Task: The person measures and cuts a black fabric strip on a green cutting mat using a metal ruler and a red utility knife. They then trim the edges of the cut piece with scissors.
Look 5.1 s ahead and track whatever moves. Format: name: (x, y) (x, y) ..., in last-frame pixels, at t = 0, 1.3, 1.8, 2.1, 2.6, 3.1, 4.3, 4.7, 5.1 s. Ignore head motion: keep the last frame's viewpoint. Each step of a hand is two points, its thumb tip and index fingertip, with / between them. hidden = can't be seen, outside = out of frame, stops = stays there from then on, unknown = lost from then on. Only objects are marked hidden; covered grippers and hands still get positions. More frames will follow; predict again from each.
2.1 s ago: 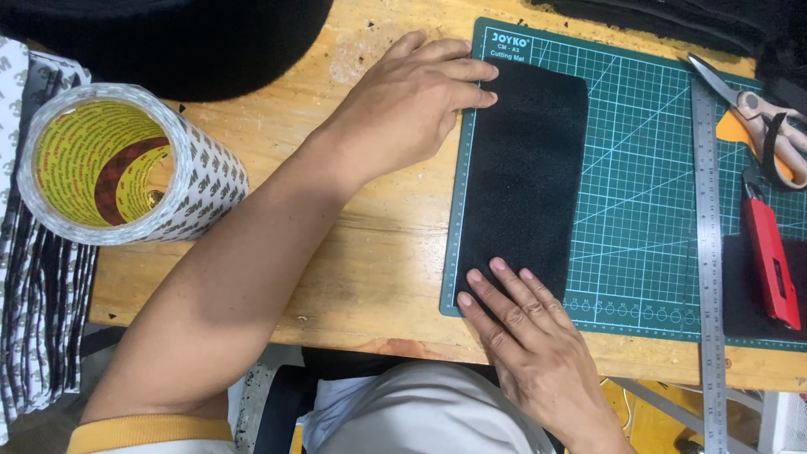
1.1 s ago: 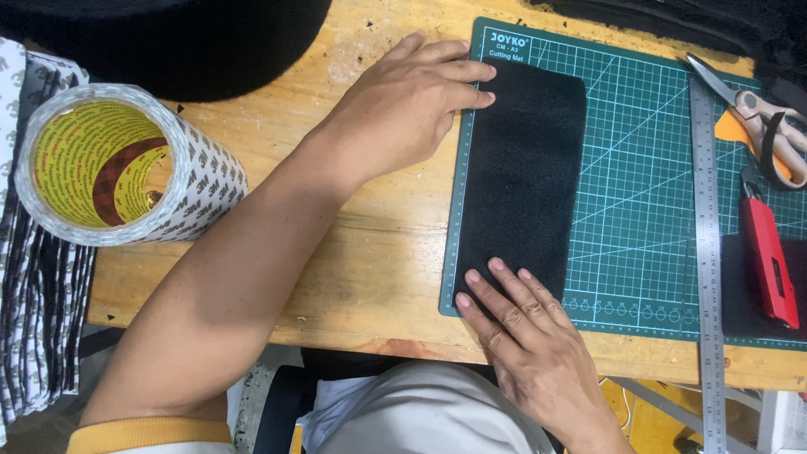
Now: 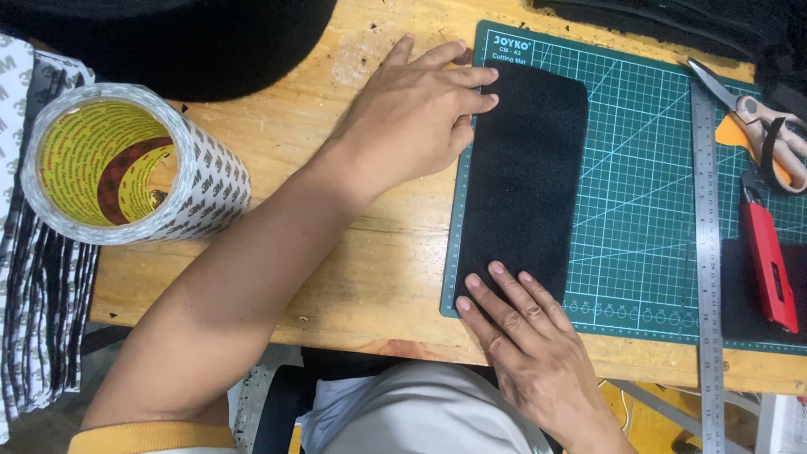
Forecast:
left hand: (468, 121)/(491, 109) (490, 160)/(492, 103) (489, 160)/(491, 103) (490, 160)/(491, 104) (489, 158)/(491, 104) (436, 103)/(500, 72) (500, 158)/(493, 84) (485, 129)/(493, 86) (500, 147)/(496, 85)

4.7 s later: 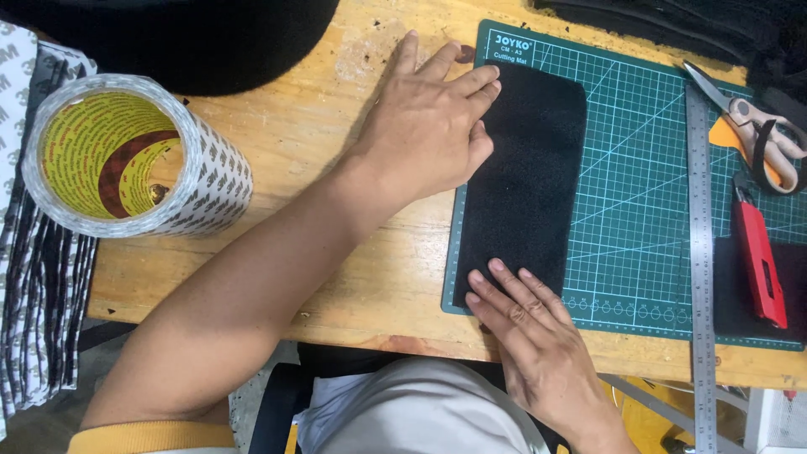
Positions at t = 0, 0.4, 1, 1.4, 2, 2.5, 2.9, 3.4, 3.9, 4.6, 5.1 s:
left hand: (486, 126)/(494, 85) (500, 145)/(496, 83) (499, 140)/(497, 81) (499, 142)/(496, 81) (499, 143)/(496, 82) (455, 108)/(498, 82) (479, 110)/(514, 28) (521, 132)/(506, 90) (520, 141)/(494, 102) (562, 158)/(532, 100) (553, 156)/(571, 90)

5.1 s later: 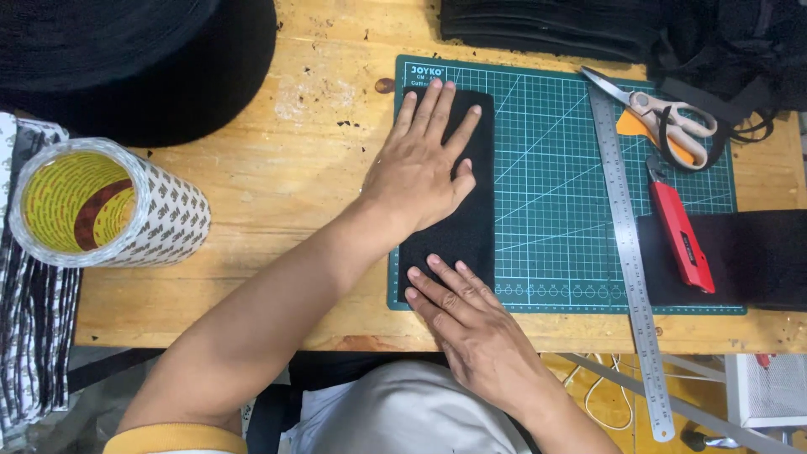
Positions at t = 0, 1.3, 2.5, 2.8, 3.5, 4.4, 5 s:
long metal ruler: (627, 238) (627, 238) (625, 251) (607, 254) (490, 246) (477, 251) (470, 244)
right hand: (431, 327)/(404, 293) (419, 348)/(413, 294) (628, 368)/(658, 330) (631, 388)/(631, 337) (497, 344)/(502, 284) (466, 340)/(483, 281) (475, 350)/(482, 306)

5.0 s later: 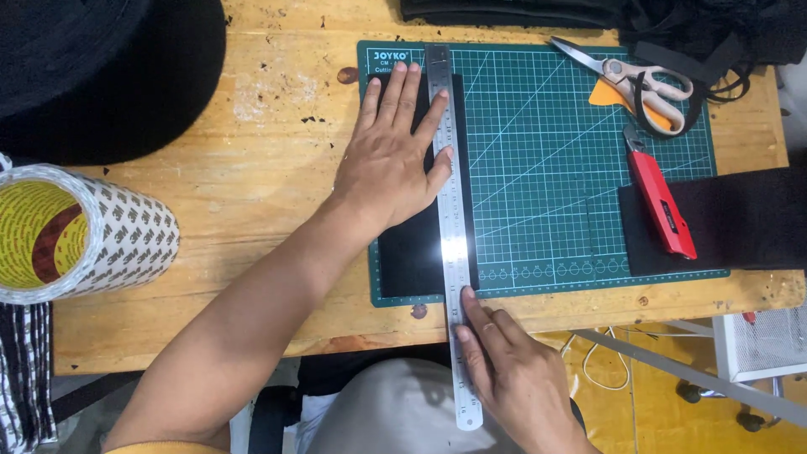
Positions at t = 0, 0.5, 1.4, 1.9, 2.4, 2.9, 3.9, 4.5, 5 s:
right hand: (463, 336)/(467, 292) (460, 347)/(463, 311) (462, 338)/(459, 312) (463, 340)/(457, 311) (464, 336)/(476, 299) (464, 334)/(489, 294) (465, 333)/(465, 289) (461, 332)/(460, 286) (464, 314)/(456, 286)

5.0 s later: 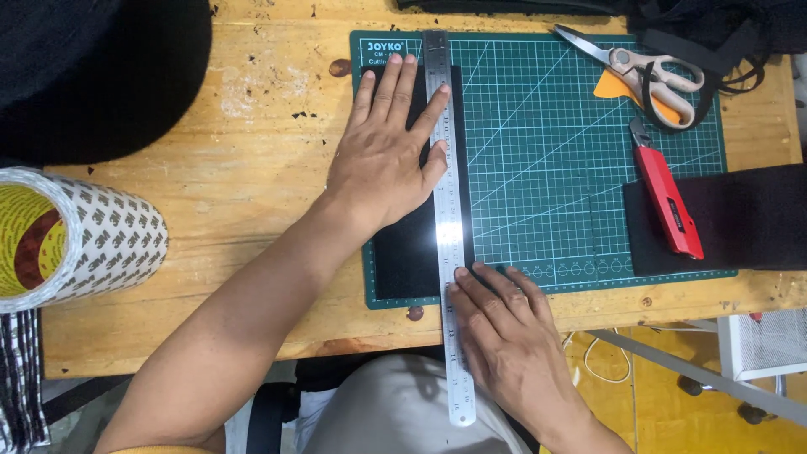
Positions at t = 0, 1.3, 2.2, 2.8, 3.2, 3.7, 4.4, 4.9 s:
right hand: (457, 318)/(449, 289) (432, 312)/(402, 279) (386, 311)/(379, 264) (391, 320)/(379, 277) (396, 321)/(381, 276) (423, 316)/(397, 264) (488, 291)/(484, 263) (454, 298)/(451, 258)

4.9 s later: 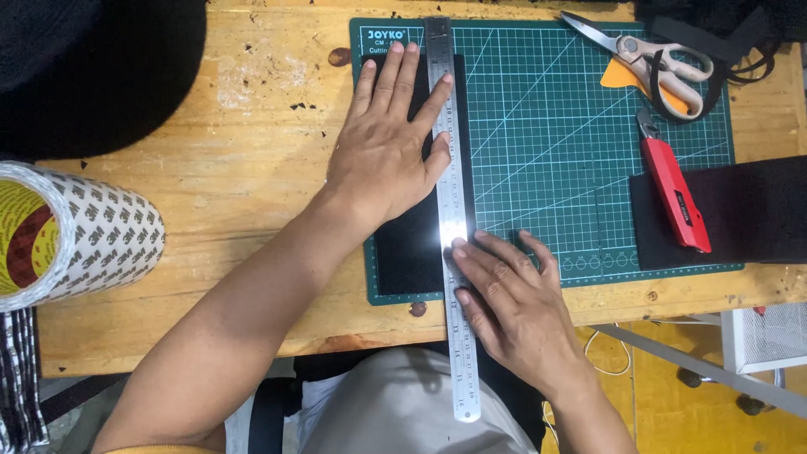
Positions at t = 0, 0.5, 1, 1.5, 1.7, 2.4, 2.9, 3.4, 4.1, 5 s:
left hand: (448, 133)/(452, 71) (448, 134)/(449, 71) (450, 133)/(449, 73) (453, 133)/(451, 74) (454, 135)/(452, 76) (455, 134)/(453, 78) (452, 134)/(454, 77) (452, 154)/(448, 108) (451, 174)/(448, 126) (455, 216)/(449, 123)
right hand: (457, 295)/(453, 254) (460, 299)/(443, 257) (460, 300)/(444, 258) (461, 300)/(445, 259) (461, 300)/(447, 258) (459, 260)/(442, 228) (453, 262)/(439, 232) (453, 263)/(438, 232) (454, 264)/(441, 231) (460, 268)/(444, 234)

